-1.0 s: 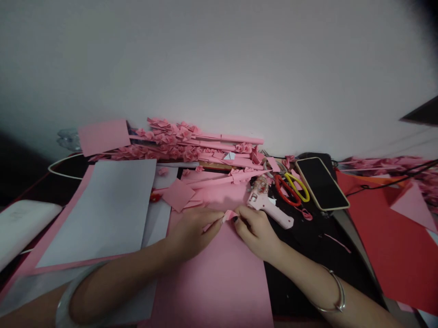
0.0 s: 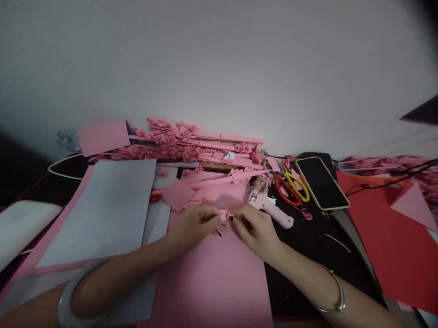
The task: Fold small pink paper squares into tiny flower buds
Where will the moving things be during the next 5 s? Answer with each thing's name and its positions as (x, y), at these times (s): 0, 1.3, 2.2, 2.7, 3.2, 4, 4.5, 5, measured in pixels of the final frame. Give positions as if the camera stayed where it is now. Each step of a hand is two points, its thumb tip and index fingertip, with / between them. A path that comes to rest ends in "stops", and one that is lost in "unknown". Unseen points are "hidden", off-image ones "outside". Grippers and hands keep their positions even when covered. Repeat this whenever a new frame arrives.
small folded pink paper: (224, 215) (224, 210) (220, 208) (221, 207) (228, 221) (228, 215) (227, 218) (226, 219)
left hand: (227, 214)/(228, 225) (225, 209)/(230, 214) (222, 205)/(226, 208) (223, 205)/(226, 211) (230, 223)/(229, 234) (222, 213)/(228, 211) (224, 219)/(232, 212) (222, 220)/(232, 220)
right hand: (236, 219)/(227, 215) (238, 218)/(225, 201) (235, 222)/(223, 204) (236, 224)/(220, 206) (232, 218)/(241, 234) (234, 215)/(244, 229) (233, 220)/(239, 233) (231, 224)/(237, 236)

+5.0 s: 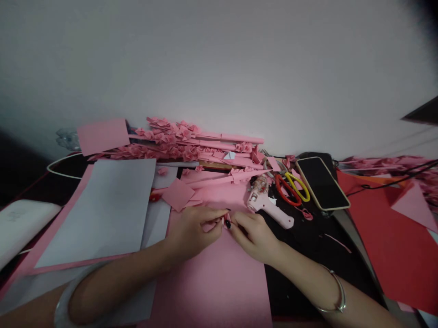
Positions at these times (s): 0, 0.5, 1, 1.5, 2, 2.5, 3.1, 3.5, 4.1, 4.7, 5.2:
left hand: (223, 220)/(232, 220) (221, 218)/(229, 216) (222, 210)/(226, 223) (229, 219)/(225, 238) (230, 223)/(223, 240) (230, 225)/(226, 239) (229, 220)/(230, 238) (226, 214)/(228, 227) (226, 217)/(227, 229) stops
right hand: (232, 224)/(237, 236) (231, 225)/(236, 236) (237, 217)/(237, 228) (235, 224)/(235, 234) (234, 224)/(234, 234) (235, 220)/(238, 233) (235, 218)/(239, 233) (230, 225)/(235, 216) (225, 227)/(233, 219) (227, 222)/(233, 220) (233, 214)/(237, 221)

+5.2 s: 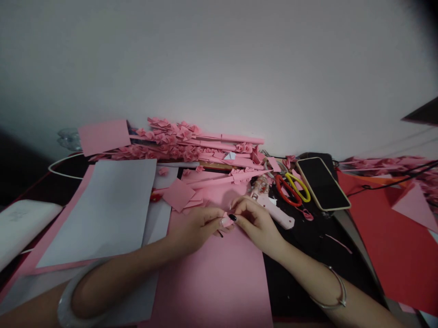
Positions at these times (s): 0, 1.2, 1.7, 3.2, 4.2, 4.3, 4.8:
right hand: (233, 214)/(237, 221) (233, 213)/(238, 220) (230, 218)/(239, 231) (234, 215)/(237, 220) (231, 222)/(235, 230) (231, 223)/(234, 231) (234, 221)/(233, 227)

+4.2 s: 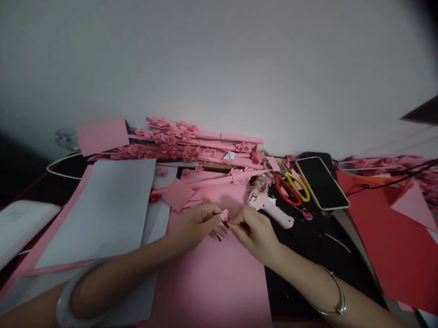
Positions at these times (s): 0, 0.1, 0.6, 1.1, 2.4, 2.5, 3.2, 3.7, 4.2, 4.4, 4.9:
left hand: (230, 213)/(225, 227) (230, 213)/(224, 226) (230, 213)/(225, 222) (232, 218)/(227, 225) (231, 227)/(229, 233) (230, 224)/(227, 231) (225, 221)/(225, 228) (224, 223)/(225, 231) (227, 223)/(224, 237) (226, 220)/(225, 235) (227, 221)/(226, 228)
right hand: (230, 222)/(234, 230) (231, 223)/(233, 231) (233, 221)/(232, 227) (234, 217)/(240, 231) (234, 217)/(235, 225) (237, 214)/(234, 220) (236, 219)/(226, 218) (234, 218)/(225, 222) (235, 215)/(226, 220) (235, 216)/(225, 220) (235, 220)/(224, 219)

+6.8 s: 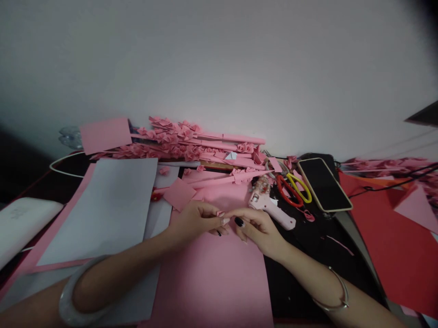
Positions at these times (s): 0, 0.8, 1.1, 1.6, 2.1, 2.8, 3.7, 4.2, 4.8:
small folded pink paper: (222, 217) (225, 219) (225, 218) (228, 232) (231, 229) (231, 224) (228, 211) (225, 210) (224, 213)
left hand: (228, 220)/(228, 227) (233, 226)/(229, 235) (232, 224)/(231, 235) (231, 238)/(230, 250) (234, 234)/(224, 247) (232, 236)/(232, 238) (227, 212)/(229, 227) (227, 210)/(229, 219) (229, 211)/(227, 223)
right hand: (238, 222)/(223, 217) (239, 225)/(237, 240) (246, 216)/(231, 227) (230, 229)/(239, 239) (235, 214)/(245, 229) (235, 219)/(241, 234) (234, 215)/(237, 233) (235, 216)/(236, 227) (236, 221)/(224, 204)

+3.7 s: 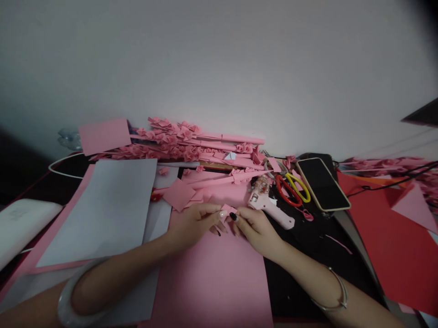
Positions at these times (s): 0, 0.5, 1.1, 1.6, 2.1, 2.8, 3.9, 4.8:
small folded pink paper: (227, 211) (225, 210) (223, 213) (223, 213) (222, 212) (221, 208) stops
left hand: (226, 212)/(228, 227) (226, 210)/(229, 219) (228, 211)/(227, 223) (228, 210)/(227, 223) (227, 208)/(227, 219) (225, 204)/(224, 215) stops
right hand: (233, 215)/(236, 233) (234, 216)/(235, 227) (235, 221)/(223, 204) (236, 219)/(224, 208) (235, 218)/(225, 214) (236, 219)/(224, 213) (234, 223)/(220, 208) (235, 220)/(221, 204)

